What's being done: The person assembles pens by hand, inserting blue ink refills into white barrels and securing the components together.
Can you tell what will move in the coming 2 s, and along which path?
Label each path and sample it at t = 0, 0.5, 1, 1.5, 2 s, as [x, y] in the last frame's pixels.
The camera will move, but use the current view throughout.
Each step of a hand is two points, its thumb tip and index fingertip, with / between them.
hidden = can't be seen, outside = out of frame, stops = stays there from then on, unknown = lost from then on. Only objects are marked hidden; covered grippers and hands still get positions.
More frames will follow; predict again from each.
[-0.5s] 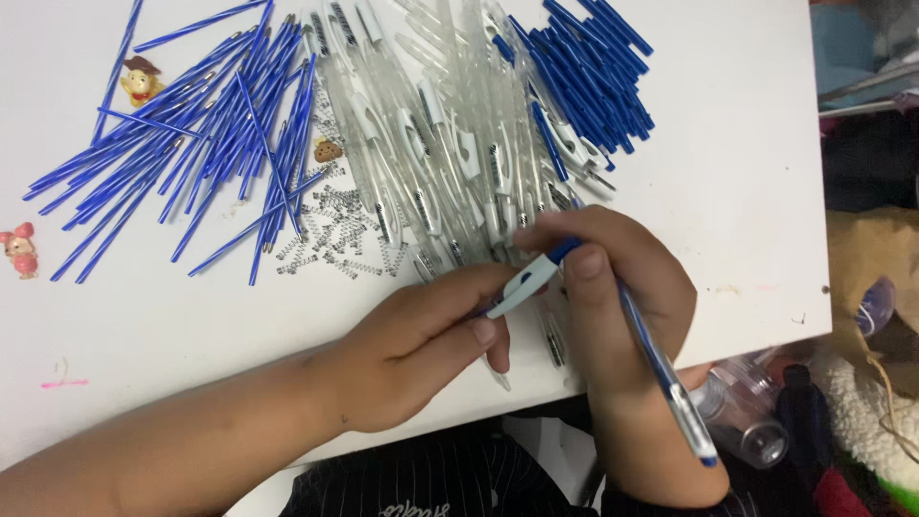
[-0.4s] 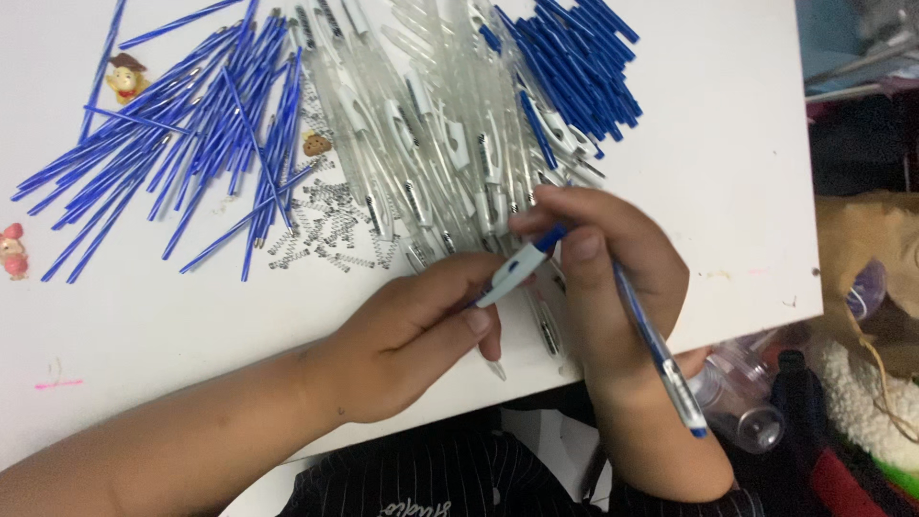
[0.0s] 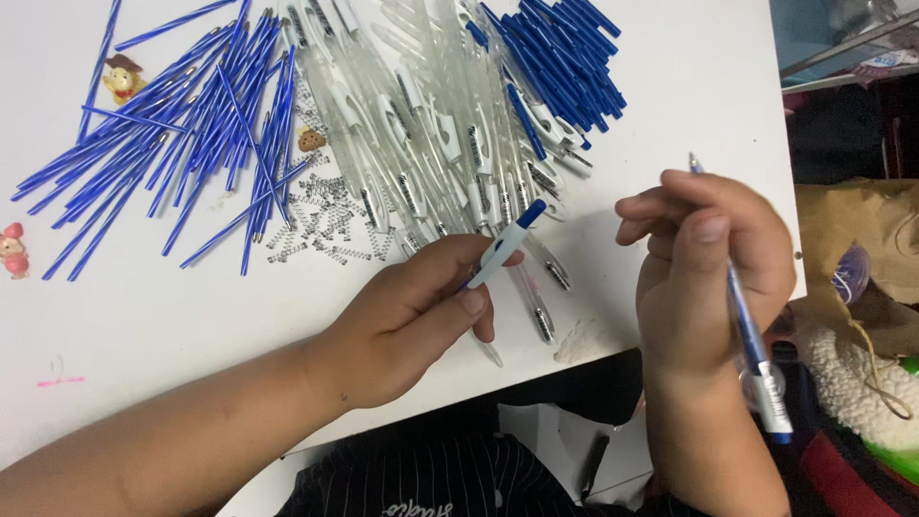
pen with white clip and protruding blue plunger: [492, 258] [469, 230] [425, 206] [465, 219] [455, 226]
clear pen with blue refill and white clip: [741, 309] [694, 280] [606, 178] [648, 199] [623, 173]
left hand: [473, 297]/[513, 257] [454, 270]/[496, 235] [421, 240]/[467, 220] [440, 254]/[491, 239] [451, 259]/[491, 203]
right hand: [706, 219]/[669, 183] [653, 236]/[556, 173] [479, 130]/[478, 86] [504, 125]/[516, 105] [496, 118]/[505, 100]

